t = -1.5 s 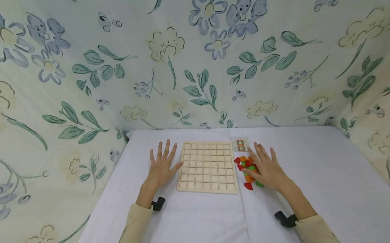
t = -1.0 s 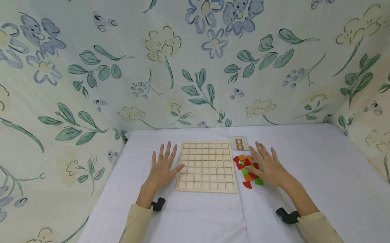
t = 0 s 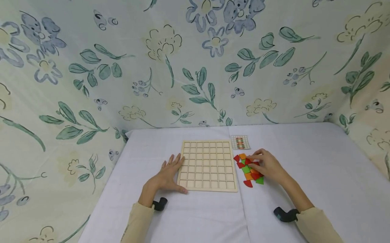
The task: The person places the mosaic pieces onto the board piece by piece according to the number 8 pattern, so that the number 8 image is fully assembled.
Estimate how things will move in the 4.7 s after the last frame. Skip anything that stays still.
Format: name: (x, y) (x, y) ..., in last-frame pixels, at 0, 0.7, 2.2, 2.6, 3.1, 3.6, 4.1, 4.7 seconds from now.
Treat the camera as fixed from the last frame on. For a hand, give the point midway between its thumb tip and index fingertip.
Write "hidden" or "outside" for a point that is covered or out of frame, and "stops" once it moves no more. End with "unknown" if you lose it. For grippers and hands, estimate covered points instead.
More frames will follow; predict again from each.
red quarter-circle tile: (248, 161) (247, 161) (226, 153) (215, 150) (214, 150) stops
right hand: (251, 162) (252, 162) (230, 155) (220, 152) (217, 151) (217, 151) (216, 152) (251, 154)

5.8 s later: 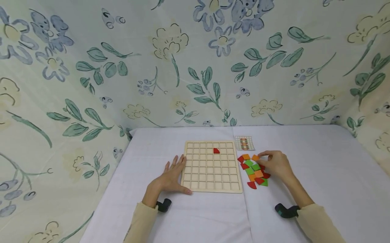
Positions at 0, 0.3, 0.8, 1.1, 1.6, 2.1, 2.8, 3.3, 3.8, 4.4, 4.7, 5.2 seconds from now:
orange square tile: (255, 158) (255, 158) (255, 157) (245, 152) (219, 151) (212, 151) stops
right hand: (262, 160) (262, 160) (261, 159) (252, 153) (224, 151) (217, 152) (215, 151) (235, 151) (259, 160) (250, 160) (245, 159) (244, 159)

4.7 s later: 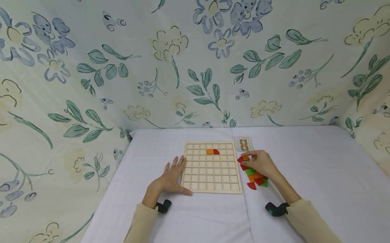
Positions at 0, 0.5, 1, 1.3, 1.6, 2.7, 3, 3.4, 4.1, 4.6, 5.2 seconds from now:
red quarter-circle tile: (241, 160) (241, 159) (241, 159) (241, 158) (242, 159) (229, 153) (212, 153) (205, 152) stops
right hand: (245, 160) (244, 160) (245, 159) (244, 160) (245, 160) (233, 153) (216, 153) (209, 153) (208, 153) (207, 152) (217, 149)

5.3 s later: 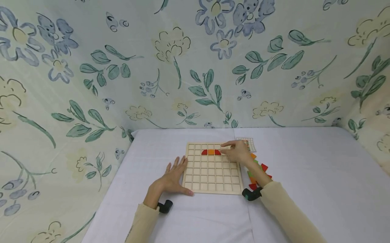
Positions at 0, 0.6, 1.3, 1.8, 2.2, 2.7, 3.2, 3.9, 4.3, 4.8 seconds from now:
green square tile: (254, 162) (254, 162) (255, 162) (255, 161) (257, 160) (244, 159) (226, 158) (219, 158) stops
right hand: (225, 149) (261, 158) (262, 163) (261, 162) (263, 163) (250, 159) (231, 158) (224, 158) stops

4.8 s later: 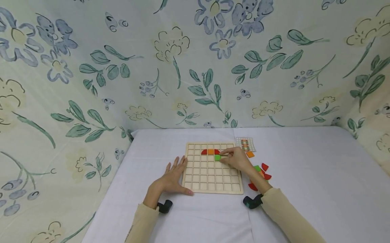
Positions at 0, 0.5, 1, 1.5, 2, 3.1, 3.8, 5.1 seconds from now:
right hand: (223, 158) (237, 157) (259, 164) (263, 169) (260, 168) (248, 164) (249, 167) (250, 167)

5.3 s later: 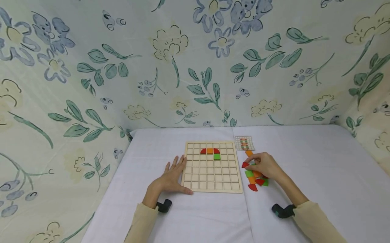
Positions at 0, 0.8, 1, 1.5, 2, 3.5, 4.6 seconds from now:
red quarter-circle tile: (245, 165) (225, 163) (220, 163) (218, 163) stops
right hand: (249, 166) (228, 165) (223, 164) (222, 163) (222, 163) (256, 155) (260, 160)

